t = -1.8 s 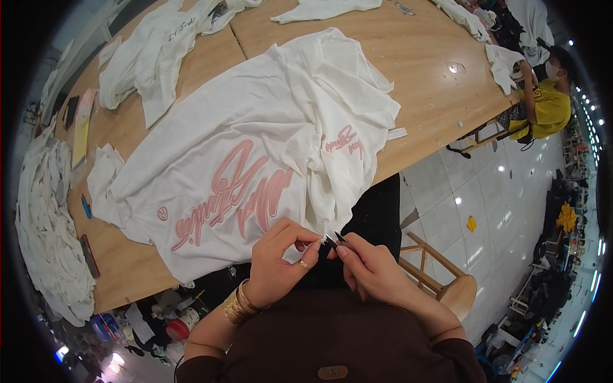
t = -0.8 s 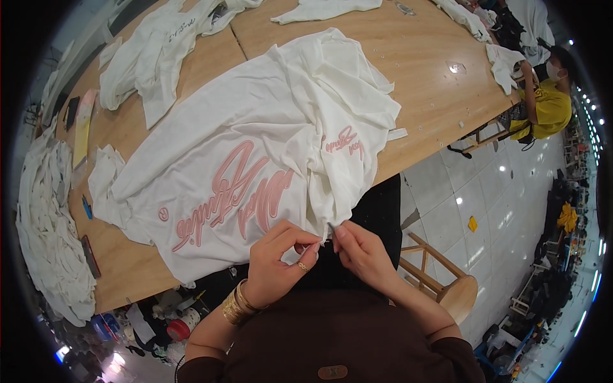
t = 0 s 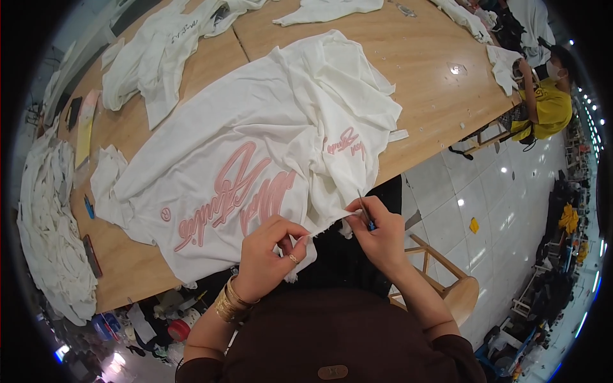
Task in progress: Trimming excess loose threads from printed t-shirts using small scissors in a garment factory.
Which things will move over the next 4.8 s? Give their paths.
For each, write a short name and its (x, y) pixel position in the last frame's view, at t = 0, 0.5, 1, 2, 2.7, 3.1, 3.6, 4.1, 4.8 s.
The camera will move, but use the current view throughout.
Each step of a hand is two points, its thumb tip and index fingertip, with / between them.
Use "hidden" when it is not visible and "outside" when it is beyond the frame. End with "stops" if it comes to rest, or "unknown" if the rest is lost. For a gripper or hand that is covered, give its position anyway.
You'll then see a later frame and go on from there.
blue-handled thread snips: (367, 215) (366, 225) (350, 247) (350, 229) (351, 239) (352, 246) (347, 253) stops
left hand: (300, 242)/(304, 235) (313, 233)/(312, 228) (318, 235)/(316, 231) (320, 237)/(316, 233) (323, 238)/(321, 234) (324, 237)/(322, 234) (324, 238)/(324, 234) (325, 237)/(323, 234) (322, 235)/(322, 229)
right hand: (345, 220)/(350, 208) (344, 222)/(352, 213) (345, 249)/(340, 254) (354, 223)/(346, 247) unknown

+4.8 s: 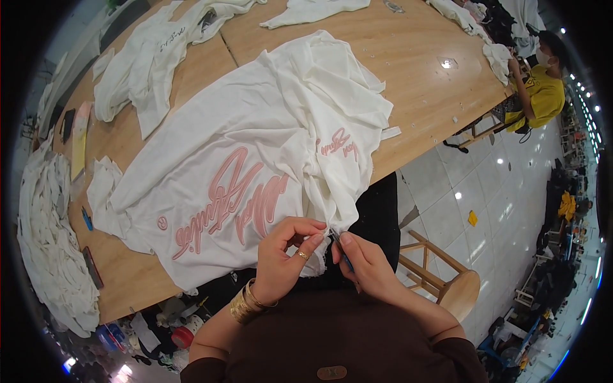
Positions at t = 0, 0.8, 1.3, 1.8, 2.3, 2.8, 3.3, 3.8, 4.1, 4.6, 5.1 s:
white t-shirt with large pink script print: (255, 162) (245, 160) (232, 170) (234, 167) (252, 162) (227, 162) (201, 180) (210, 166) (229, 169) (249, 152) (251, 147)
blue-handled thread snips: (343, 254) (343, 231) (388, 192) (342, 212) (366, 229) (354, 224) (366, 171) (329, 221) (396, 177) (351, 165) (355, 194)
left hand: (317, 237)/(317, 232) (306, 232)/(305, 226) (221, 236)/(218, 230) (300, 223)/(294, 213) (304, 171)/(298, 160) (289, 164)/(287, 159) (296, 94)/(299, 99) (305, 150)/(304, 137) (295, 159)/(299, 149) (275, 109)/(269, 87) (296, 187)/(296, 180)
right hand: (345, 235)/(339, 262) (326, 238)/(332, 210) (365, 191)/(370, 194) (319, 213)/(328, 209) (347, 228)/(354, 222) (333, 222)/(341, 219) (331, 175)/(348, 180) (306, 233)/(316, 227) (371, 178)/(377, 182) (337, 169)/(344, 165) (337, 189)/(341, 183)

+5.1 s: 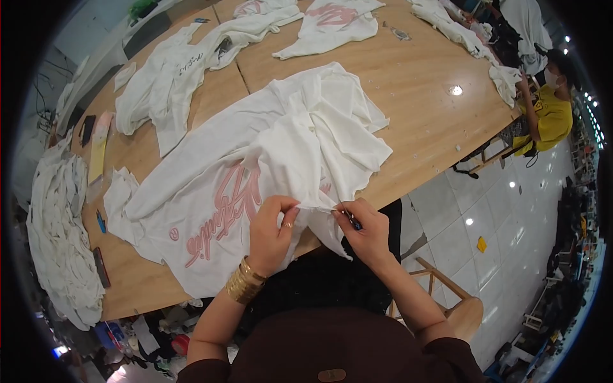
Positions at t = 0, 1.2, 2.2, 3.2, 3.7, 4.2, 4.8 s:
white t-shirt with large pink script print: (257, 172) (259, 170) (262, 173) (226, 192) (205, 202) (219, 191) (252, 184)
blue-handled thread snips: (351, 219) (338, 244) (346, 255) (366, 216) (340, 216) (333, 237) (325, 252)
left hand: (296, 211)/(296, 204) (299, 234)/(312, 239) (302, 243)/(306, 239) (325, 228)/(321, 230) (305, 225)/(294, 227) (285, 246)/(282, 234) (296, 255)/(292, 231)
right hand: (335, 214)/(339, 209) (321, 240)/(325, 233) (323, 255)/(326, 246) (344, 226)/(349, 221) (314, 225)/(324, 217) (323, 248)/(315, 235) (326, 259)/(333, 254)

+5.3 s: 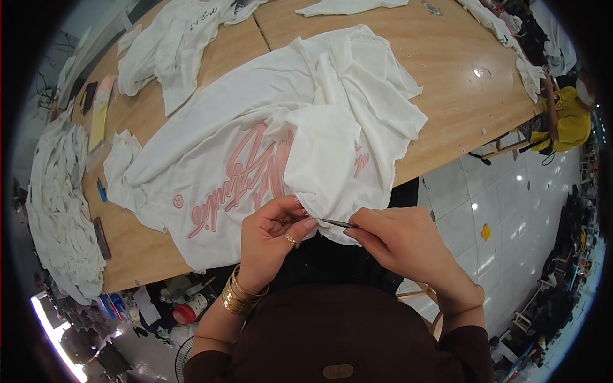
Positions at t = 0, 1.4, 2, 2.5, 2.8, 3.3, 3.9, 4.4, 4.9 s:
blue-handled thread snips: (347, 225) (354, 226) (351, 232) (358, 228) (352, 228) (353, 230) (385, 227) (359, 189) (363, 217)
right hand: (354, 232)/(368, 227) (357, 234)/(370, 224) (372, 234)/(373, 230) (377, 231)/(377, 227) (367, 235)/(374, 225) (369, 230)/(373, 225) (345, 236)/(354, 213) (334, 211)/(337, 206) (333, 213)/(339, 212)

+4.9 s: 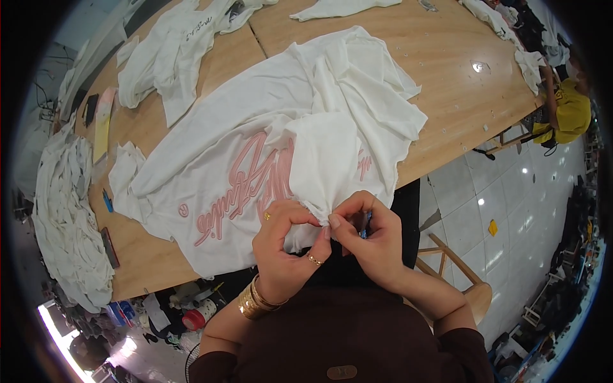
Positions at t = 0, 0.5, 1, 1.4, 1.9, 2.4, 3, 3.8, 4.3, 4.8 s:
white t-shirt with large pink script print: (274, 146) (277, 146) (278, 145) (280, 145) (280, 145) (278, 147) (280, 146) (277, 147) (281, 142) (235, 161)
blue-handled thread snips: (365, 220) (362, 201) (364, 201) (372, 199) (385, 224) (367, 212) (373, 204) (375, 218) (363, 250) (396, 215)
left hand: (323, 230)/(312, 221) (321, 234)/(318, 227) (323, 229)/(318, 223) (325, 230)/(322, 223) (328, 231)/(320, 227) (326, 233)/(322, 228) (327, 231)/(324, 224) (315, 222)/(318, 213) (337, 209)/(349, 210) (364, 198)/(363, 208)
right hand: (335, 217)/(341, 216) (341, 221)/(347, 217) (335, 213)/(339, 213) (345, 208)/(341, 211) (352, 234)/(358, 226) (345, 226)/(349, 217) (345, 222)/(344, 220) (338, 224)/(346, 213) (364, 241)/(357, 226) (377, 211)/(378, 205)

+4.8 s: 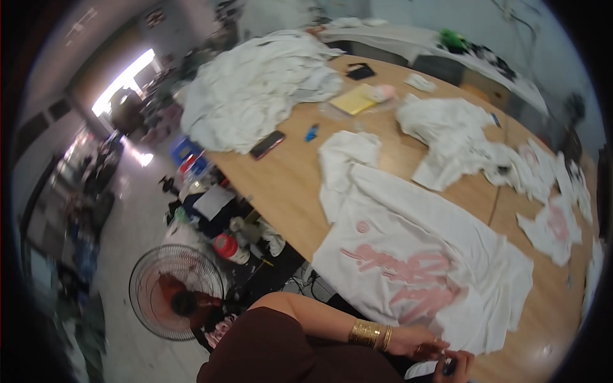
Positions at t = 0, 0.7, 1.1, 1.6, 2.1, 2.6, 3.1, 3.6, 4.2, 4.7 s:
white t-shirt with large pink script print: (426, 251) (421, 248) (422, 248) (432, 257) (461, 281) (465, 284) (468, 286) (470, 288) stops
blue-handled thread snips: (449, 367) (445, 361) (446, 365) (453, 360) (459, 351) (466, 347) (466, 346) (434, 374) (432, 372) (436, 366)
left hand: (447, 344)/(439, 348) (439, 341)/(434, 343) (443, 348)/(435, 347) (442, 346)/(445, 343) (436, 347)/(435, 339) stops
right hand: (444, 356)/(450, 354) (440, 355)/(443, 351) (443, 359)/(447, 355) (441, 351)/(449, 349) (446, 341)/(445, 351) (454, 339)/(452, 350) (455, 338)/(453, 338) (429, 373)/(430, 360) (425, 374)/(433, 362) (428, 367)/(435, 358)

